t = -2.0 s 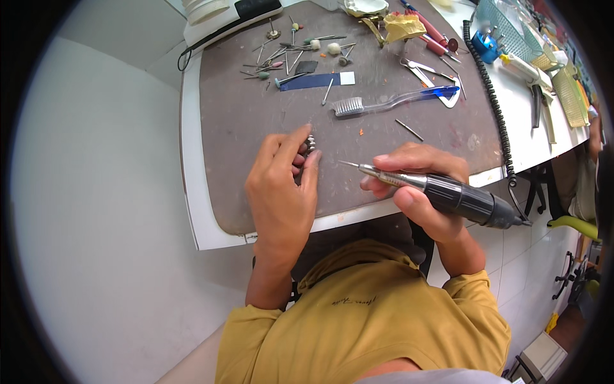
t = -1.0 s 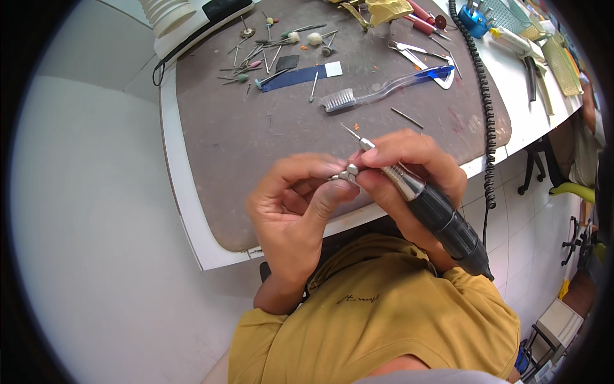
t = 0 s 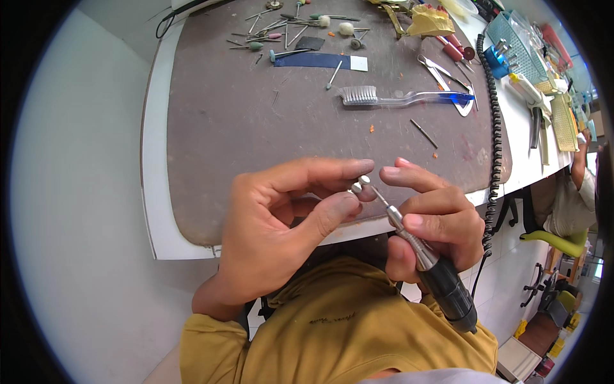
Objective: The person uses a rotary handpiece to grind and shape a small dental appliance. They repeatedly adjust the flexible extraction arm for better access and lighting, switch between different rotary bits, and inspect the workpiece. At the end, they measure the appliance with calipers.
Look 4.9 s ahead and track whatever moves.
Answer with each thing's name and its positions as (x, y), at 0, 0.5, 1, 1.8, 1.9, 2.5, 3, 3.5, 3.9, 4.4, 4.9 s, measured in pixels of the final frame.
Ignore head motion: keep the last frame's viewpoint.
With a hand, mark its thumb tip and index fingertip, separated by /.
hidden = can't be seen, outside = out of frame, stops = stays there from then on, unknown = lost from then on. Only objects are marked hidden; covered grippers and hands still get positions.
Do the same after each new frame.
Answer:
black rotary handpiece: (436, 274) (432, 272) (428, 270) (427, 269) (432, 269) (445, 247) (485, 208) (482, 212) (481, 212) stops
small metal dental bridge: (358, 185) (354, 191) (353, 194) (354, 194) (355, 194) (366, 211) (415, 167) (414, 171) stops
left hand: (356, 197)/(360, 166) (351, 201)/(357, 173) (350, 202)/(355, 175) (355, 201)/(356, 175) (355, 203)/(357, 177) (361, 221)/(356, 145) (229, 21)/outside (241, 12)/outside (235, 15)/outside (248, 10)/outside (237, 31)/(225, 5)
right hand: (373, 236)/(409, 218) (370, 249)/(397, 214) (363, 238)/(388, 215) (361, 233)/(388, 212) (364, 236)/(389, 212) (370, 216)/(386, 192) (427, 171)/(446, 150) (425, 176)/(443, 156) stops

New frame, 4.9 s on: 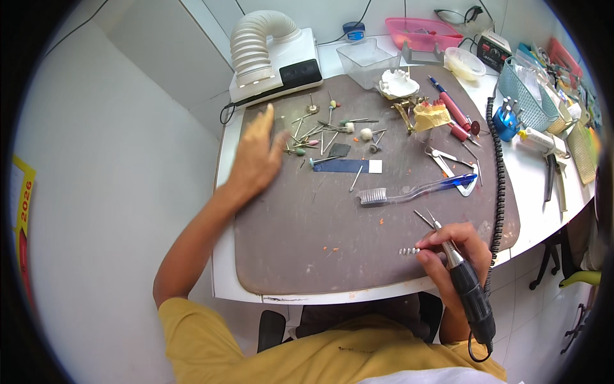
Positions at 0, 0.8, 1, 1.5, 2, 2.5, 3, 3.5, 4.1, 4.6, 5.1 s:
black rotary handpiece: (465, 282) (466, 283) (468, 279) (467, 282) (469, 277) (470, 274) (467, 272) (467, 272) (395, 303) (385, 323) (375, 331)
small metal dental bridge: (409, 251) (412, 251) (414, 245) (410, 250) (415, 244) (414, 242) (410, 241) (410, 240) (324, 278) hidden hidden
white dust extractor with flexible hose: (276, 64) (276, 64) (276, 64) (276, 64) (282, 64) (267, 65) (257, 153) (278, 160) (262, 205) stops
bunch of rotary burs and polishing bits: (328, 131) (362, 135) (384, 129) (374, 139) (374, 139) (374, 139) (374, 139) (374, 139) (374, 139) (374, 139) hidden
blue paper strip with white end: (347, 166) (371, 169) (388, 180) (375, 179) (375, 179) (375, 179) (375, 179) (375, 179) (375, 179) (375, 179) hidden
left hand: (286, 130)/(275, 104) (346, 142)/(313, 112) (397, 132)/(360, 98) (215, 82)/(220, 92) (254, 51)/(259, 66) (224, 61)/(237, 66) (195, 146)/(209, 142) (211, 163)/(218, 161) (317, 286)/(312, 259) (318, 280)/(312, 262) (319, 283)/(317, 268)
right hand: (420, 255)/(434, 238) (421, 255)/(437, 238) (423, 250)/(439, 234) (420, 254)/(435, 237) (426, 246)/(440, 231) (426, 244)/(439, 227) (422, 242)/(435, 227) (424, 241)/(435, 225) (340, 281)/(350, 260) (346, 287)/(349, 274) (335, 302)/(351, 293)

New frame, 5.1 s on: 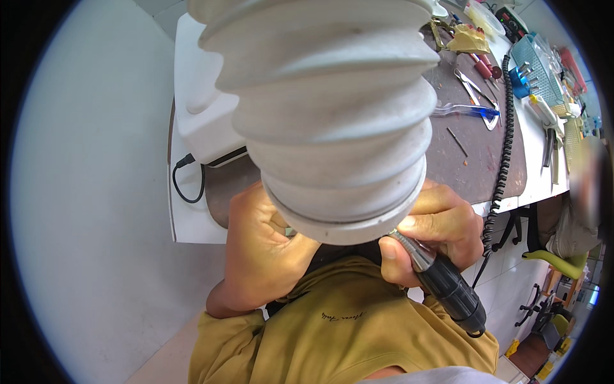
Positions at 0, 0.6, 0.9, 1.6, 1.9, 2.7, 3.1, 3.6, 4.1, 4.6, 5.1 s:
black rotary handpiece: (439, 276) (432, 279) (431, 276) (440, 279) (432, 276) (424, 274) (434, 277) (427, 279) stops
left hand: (336, 210)/(334, 187) (337, 210)/(332, 192) (338, 211)/(330, 189) (336, 210)/(329, 192) (333, 209)/(328, 192) (339, 211)/(331, 187) (335, 212)/(328, 193) (331, 214)/(330, 200) (332, 209)/(331, 194) stops
right hand: (370, 237)/(404, 222) (361, 226)/(392, 217) (363, 227)/(395, 218) (368, 236)/(401, 225) (361, 233)/(392, 221) (356, 230)/(383, 215) (363, 233)/(392, 222) stops

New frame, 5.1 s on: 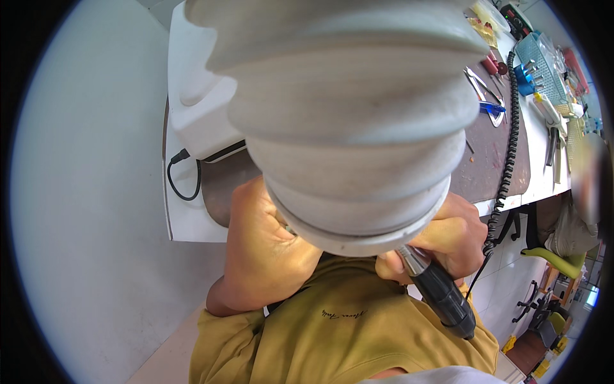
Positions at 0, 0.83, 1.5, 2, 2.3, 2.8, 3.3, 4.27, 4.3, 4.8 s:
black rotary handpiece: (432, 282) (430, 280) (428, 275) (435, 278) (436, 286) (432, 282) (423, 281) stops
left hand: (338, 211)/(336, 189) (340, 208)/(332, 189) (340, 207)/(329, 186) (338, 210)/(325, 189) (339, 207)/(322, 186) (341, 209)/(313, 165) (344, 211)/(299, 155) (344, 207)/(297, 156) (344, 206)/(296, 157) (347, 205)/(290, 149)
right hand: (367, 235)/(395, 222) (365, 229)/(391, 218) (366, 226)/(394, 215) (372, 226)/(407, 213) (370, 240)/(403, 225) (371, 229)/(400, 221) (365, 220)/(390, 213) stops

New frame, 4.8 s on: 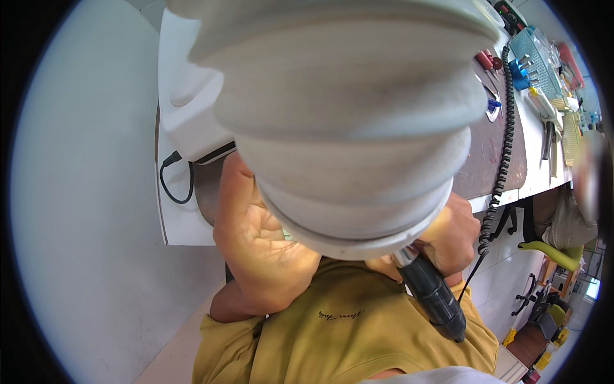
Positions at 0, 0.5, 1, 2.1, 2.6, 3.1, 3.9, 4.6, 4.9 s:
black rotary handpiece: (422, 277) (430, 281) (421, 281) (419, 279) (447, 247) (459, 243) (442, 288) (438, 282) (436, 281)
left hand: (343, 204)/(284, 148) (346, 206)/(287, 147) (349, 205)/(278, 148) (340, 205)/(277, 149) (342, 211)/(307, 169) (326, 205)/(313, 179) (312, 199)/(308, 192) (317, 202)/(316, 193) (313, 202)/(311, 194)
right hand: (360, 222)/(386, 215) (365, 222)/(390, 216) (366, 217)/(386, 212) (361, 222)/(384, 215) (382, 186)/(404, 170) (390, 187)/(410, 169) (373, 243)/(402, 224) (369, 234)/(390, 216) (365, 236)/(388, 216)

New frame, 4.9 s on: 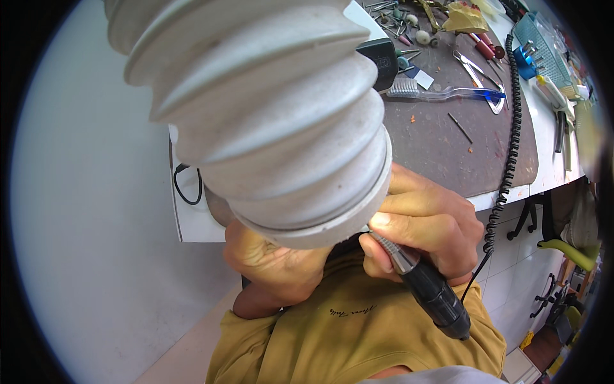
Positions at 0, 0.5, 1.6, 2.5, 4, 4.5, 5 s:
black rotary handpiece: (423, 280) (423, 283) (437, 275) (438, 250) (554, 258) (541, 233) (539, 204)
left hand: (312, 201)/(308, 193) (310, 199)/(302, 193) (314, 202)/(310, 193) (318, 201)/(306, 183) (533, 262)/(528, 263) (520, 258)/(524, 243) (529, 253)/(528, 226)
right hand: (355, 233)/(373, 213) (356, 234)/(377, 217) (364, 218)/(392, 199) (367, 200)/(390, 170) (563, 280)/(559, 230) (557, 246)/(541, 218) (569, 188)/(545, 169)

